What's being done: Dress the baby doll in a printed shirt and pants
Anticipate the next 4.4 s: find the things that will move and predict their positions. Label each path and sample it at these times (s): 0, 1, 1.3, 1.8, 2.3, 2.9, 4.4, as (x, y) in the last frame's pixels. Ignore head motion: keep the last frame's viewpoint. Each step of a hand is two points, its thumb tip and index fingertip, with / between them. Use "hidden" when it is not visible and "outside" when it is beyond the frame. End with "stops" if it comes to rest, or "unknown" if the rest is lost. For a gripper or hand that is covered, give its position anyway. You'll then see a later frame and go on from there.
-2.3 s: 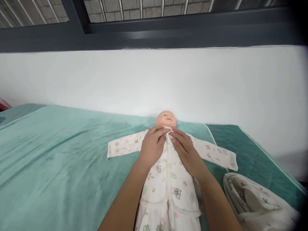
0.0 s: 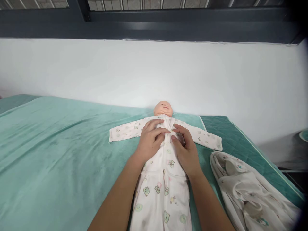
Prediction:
left hand: (162, 133)/(171, 133) (161, 136)/(167, 138) (165, 145)/(165, 147) (167, 144)/(167, 147) (166, 142)/(166, 146) (166, 143)/(166, 145) (167, 145)/(168, 145)
right hand: (174, 136)/(174, 131) (175, 137)/(174, 136) (172, 143)/(171, 143) (169, 145)/(168, 143) (169, 143)/(169, 144) (170, 143)/(169, 144) (169, 145)/(169, 143)

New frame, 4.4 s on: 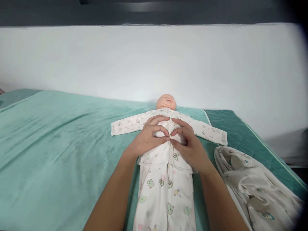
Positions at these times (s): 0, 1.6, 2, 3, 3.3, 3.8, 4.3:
white printed baby shirt: (169, 142) (196, 134) (209, 133) (208, 131) (209, 132) (137, 140) (141, 138)
left hand: (170, 138)/(171, 139) (128, 119)/(127, 115) (147, 119)/(149, 113) (141, 118)/(149, 114) (139, 116)/(143, 114) (135, 116)/(137, 117) (129, 116)/(132, 117)

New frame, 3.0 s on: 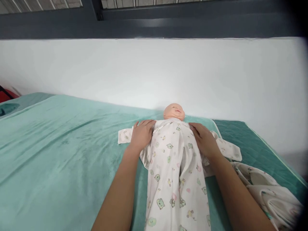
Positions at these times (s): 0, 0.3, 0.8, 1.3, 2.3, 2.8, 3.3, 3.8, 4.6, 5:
white printed baby shirt: (222, 146) (221, 148) (139, 150) (142, 148) (141, 150) (208, 153) (217, 155) (215, 155) (211, 151) (213, 152)
baby doll: (175, 144) (175, 144) (175, 144) (180, 144) (169, 141) (183, 134) (183, 134) (174, 132) (165, 127) (164, 128)
left hand: (149, 128)/(157, 123) (147, 125)/(151, 123) (143, 125)/(144, 125) (137, 125)/(140, 125) (144, 128)/(145, 123) (155, 127)/(160, 119) (201, 135)/(199, 133) (197, 136)/(197, 131) (191, 125)/(193, 120) (194, 129)/(195, 124)
right hand: (193, 129)/(186, 125) (195, 128)/(191, 125) (148, 130)/(148, 126) (156, 126)/(157, 125) (164, 118)/(162, 114) (200, 134)/(196, 128) (207, 132)/(204, 133) (212, 133)/(207, 135) (217, 132)/(213, 132) (223, 130)/(216, 131)

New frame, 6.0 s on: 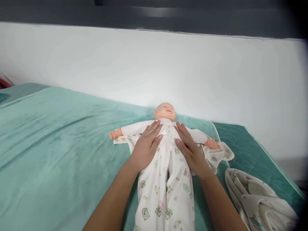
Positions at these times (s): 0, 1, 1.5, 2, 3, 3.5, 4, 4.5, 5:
white printed baby pants: (165, 186) (166, 191) (165, 191) (166, 190) (167, 207) (166, 211) (167, 212) (167, 210) (166, 206)
left hand: (162, 137)/(165, 124) (160, 141)/(157, 151) (158, 140)/(156, 150) (158, 138)/(155, 150) (168, 142)/(158, 153) (164, 140)/(152, 152) (167, 145)/(153, 155) (163, 155)/(155, 155) (151, 171)/(158, 149)
right hand: (176, 142)/(174, 127) (190, 142)/(183, 138) (193, 140)/(189, 134) (199, 136)/(197, 128) (171, 149)/(177, 152) (171, 150)/(174, 151) (171, 153)/(184, 160) (175, 150)/(181, 155) (172, 164)/(177, 152)

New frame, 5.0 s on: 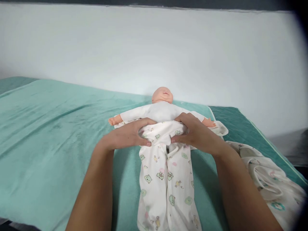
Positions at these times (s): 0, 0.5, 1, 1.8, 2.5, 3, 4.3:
white printed baby pants: (167, 172) (165, 166) (163, 161) (163, 166) (163, 170) stops
left hand: (151, 143)/(157, 125) (152, 130)/(157, 123) (155, 125)/(159, 118) (160, 122)/(162, 123) (148, 127)/(152, 129) (141, 143)/(148, 136) (144, 150)/(147, 146)
right hand: (171, 138)/(174, 127) (170, 125)/(178, 123) (171, 121)/(177, 121) (168, 127)/(175, 128) (175, 131)/(184, 136) (181, 147)/(184, 139) (181, 154)/(183, 152)

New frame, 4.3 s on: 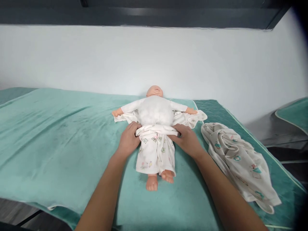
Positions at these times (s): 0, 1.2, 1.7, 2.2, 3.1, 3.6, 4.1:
white printed baby pants: (156, 149) (155, 150) (156, 149) (156, 148) (157, 159) (153, 221) hidden
left hand: (140, 135)/(142, 131) (136, 138)/(140, 135) (138, 137)/(139, 138) (141, 166)/(142, 158) (151, 181)/(148, 153) outside/(144, 222) unknown
right hand: (169, 134)/(171, 133) (167, 140)/(170, 140) (165, 147)/(171, 146) (172, 146)/(171, 143) (165, 185)/(172, 170) outside unknown

